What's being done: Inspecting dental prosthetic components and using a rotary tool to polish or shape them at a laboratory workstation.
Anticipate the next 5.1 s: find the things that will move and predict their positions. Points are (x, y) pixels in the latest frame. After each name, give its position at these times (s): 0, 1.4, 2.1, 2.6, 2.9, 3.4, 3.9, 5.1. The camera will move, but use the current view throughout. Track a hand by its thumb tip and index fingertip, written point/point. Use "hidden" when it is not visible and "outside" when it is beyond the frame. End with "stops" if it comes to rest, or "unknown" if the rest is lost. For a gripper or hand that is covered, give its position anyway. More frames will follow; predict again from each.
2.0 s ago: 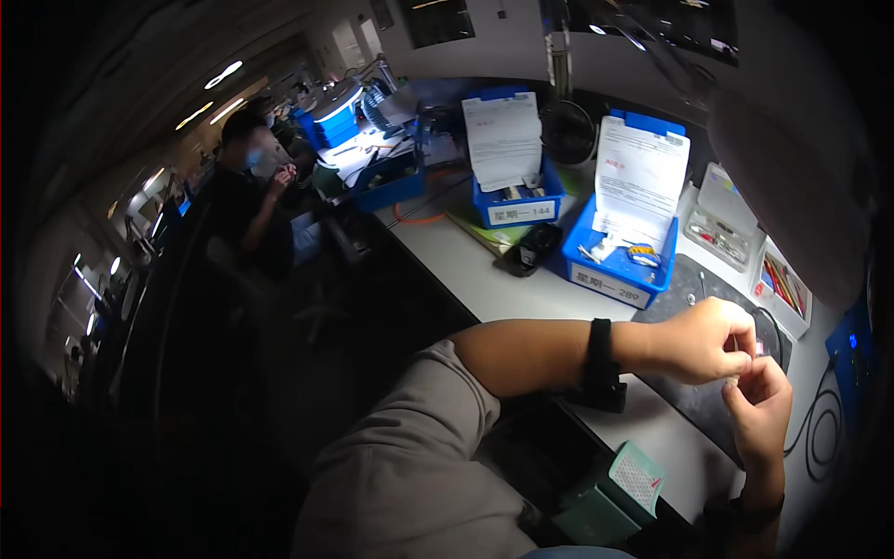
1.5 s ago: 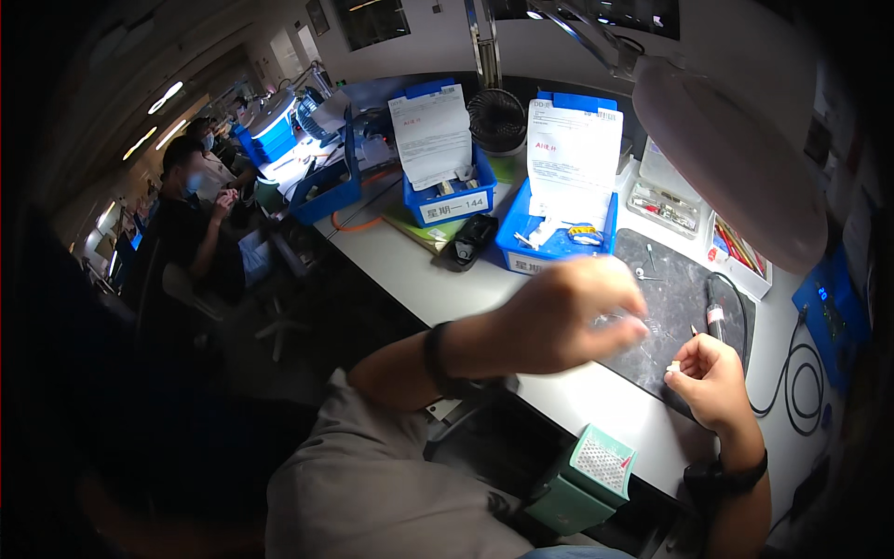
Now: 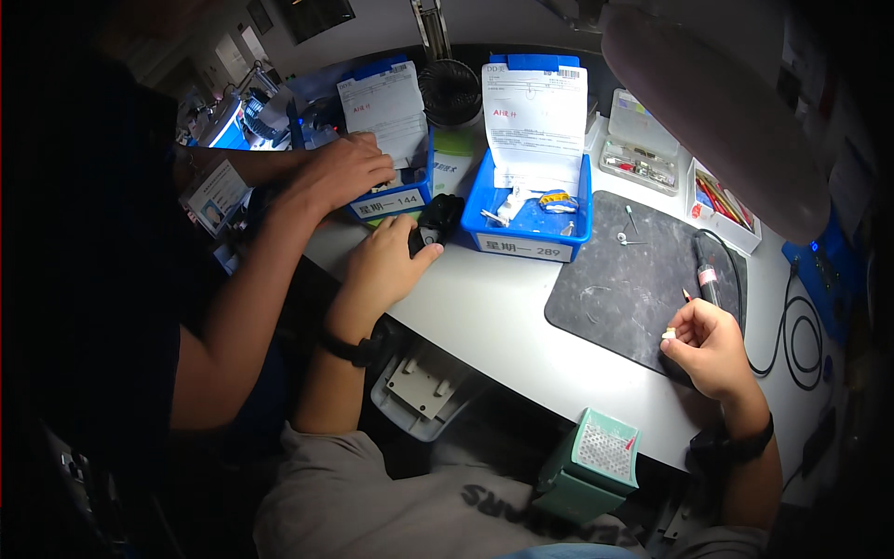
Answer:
small ivory dental crown: (669, 334) (669, 340) (672, 343) (668, 343) (669, 346) (675, 331) (698, 314) (709, 316)
left hand: (432, 247)/(409, 230) (678, 313)/(670, 297) (673, 310)/(662, 299) (661, 329)/(652, 314) (659, 337)/(653, 320) (662, 345)/(656, 326) (691, 338)/(689, 303) (687, 325)/(682, 309)
right hand: (665, 344)/(674, 335) (666, 348)/(673, 336) (672, 354)/(677, 340) (675, 354)/(681, 341) (674, 349)/(681, 339) (670, 342)/(681, 334) (700, 329)/(708, 313) (709, 331)/(719, 307)

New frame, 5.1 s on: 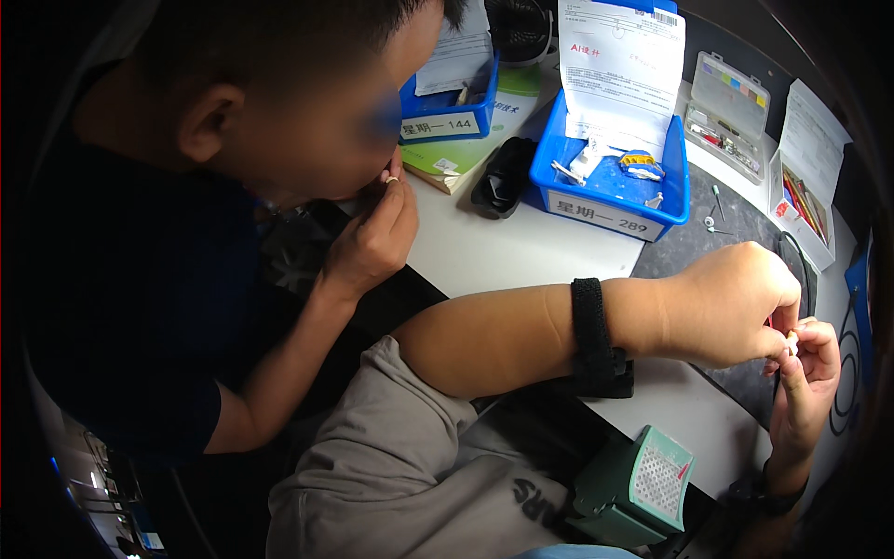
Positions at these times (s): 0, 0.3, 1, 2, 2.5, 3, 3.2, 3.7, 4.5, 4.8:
small ivory dental crown: (792, 344) (793, 344) (790, 342) (792, 347) (790, 342) (787, 343) (788, 345) (787, 345) (767, 297) (667, 189)
left hand: (775, 353)/(772, 331) (778, 353)/(772, 331) (775, 354)/(771, 332) (776, 356)/(772, 334) (775, 349)/(771, 333) (775, 346)/(769, 330) (775, 349)/(771, 330) (772, 352)/(768, 331) (720, 357)/(712, 333) (690, 409)/(672, 377)
right hand: (785, 358)/(797, 332) (785, 360)/(798, 334) (781, 356)/(795, 335) (782, 363)/(796, 340) (786, 359)/(796, 334) (783, 356)/(794, 335) (783, 359)/(795, 338) (782, 362)/(794, 341) (768, 303)/(774, 303) (677, 199)/(682, 189)

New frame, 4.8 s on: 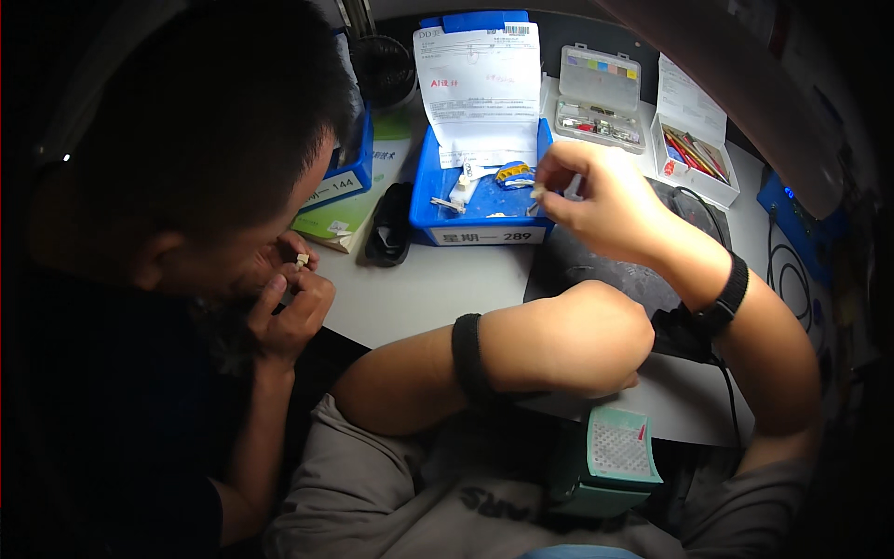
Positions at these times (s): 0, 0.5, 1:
left hand: (624, 376)/(596, 354) (595, 322)/(577, 309) (560, 275)/(561, 266)
right hand: (549, 197)/(553, 186) (533, 191)/(525, 184) (520, 188)/(517, 176)

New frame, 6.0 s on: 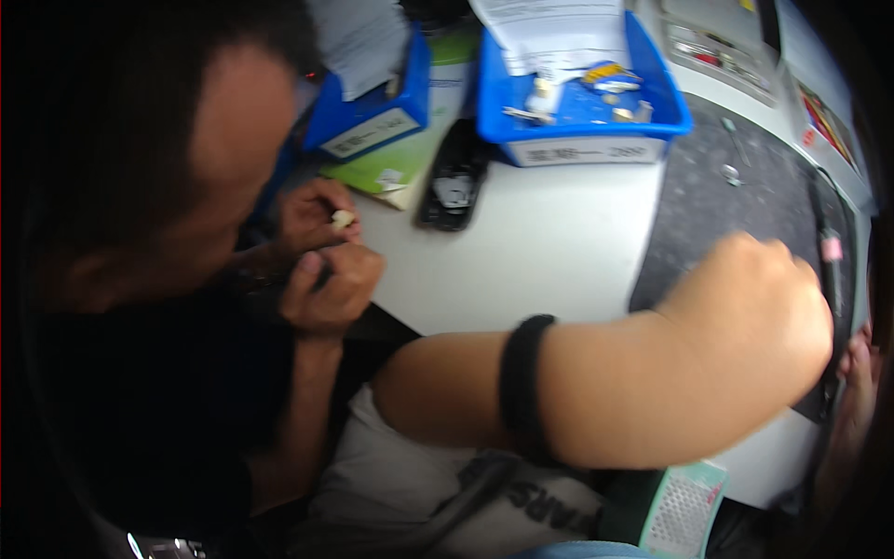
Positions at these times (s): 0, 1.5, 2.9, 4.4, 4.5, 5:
left hand: (768, 362)/(774, 340) (750, 355)/(754, 313) (723, 391)/(724, 361) (719, 392)/(722, 355) unknown

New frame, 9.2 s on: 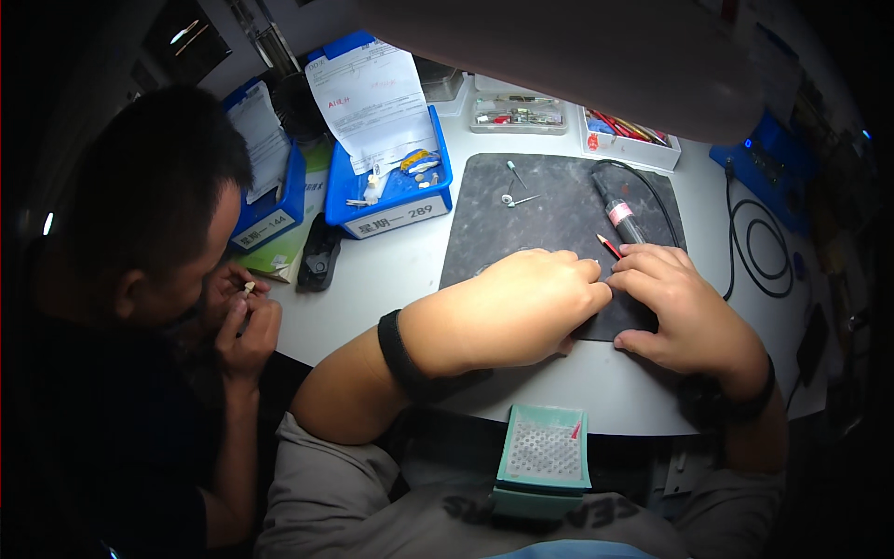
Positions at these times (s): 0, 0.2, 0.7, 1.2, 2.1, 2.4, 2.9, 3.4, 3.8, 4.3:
left hand: (565, 343)/(583, 309) (559, 329)/(571, 295) (557, 310)/(568, 269) (575, 318)/(576, 281) (586, 325)/(576, 302) (585, 325)/(575, 302) (583, 310)/(576, 303) (607, 312)/(589, 301) (435, 169)/(415, 189) (282, 193)/(273, 188)
right hand: (625, 338)/(620, 290) (624, 325)/(618, 281) (632, 303)/(621, 270) (632, 320)/(607, 267) (668, 242)/(666, 232) (669, 237)/(673, 236) (666, 243)/(673, 229) (652, 267)/(662, 237) (645, 274)/(655, 247) (642, 270)/(654, 245)

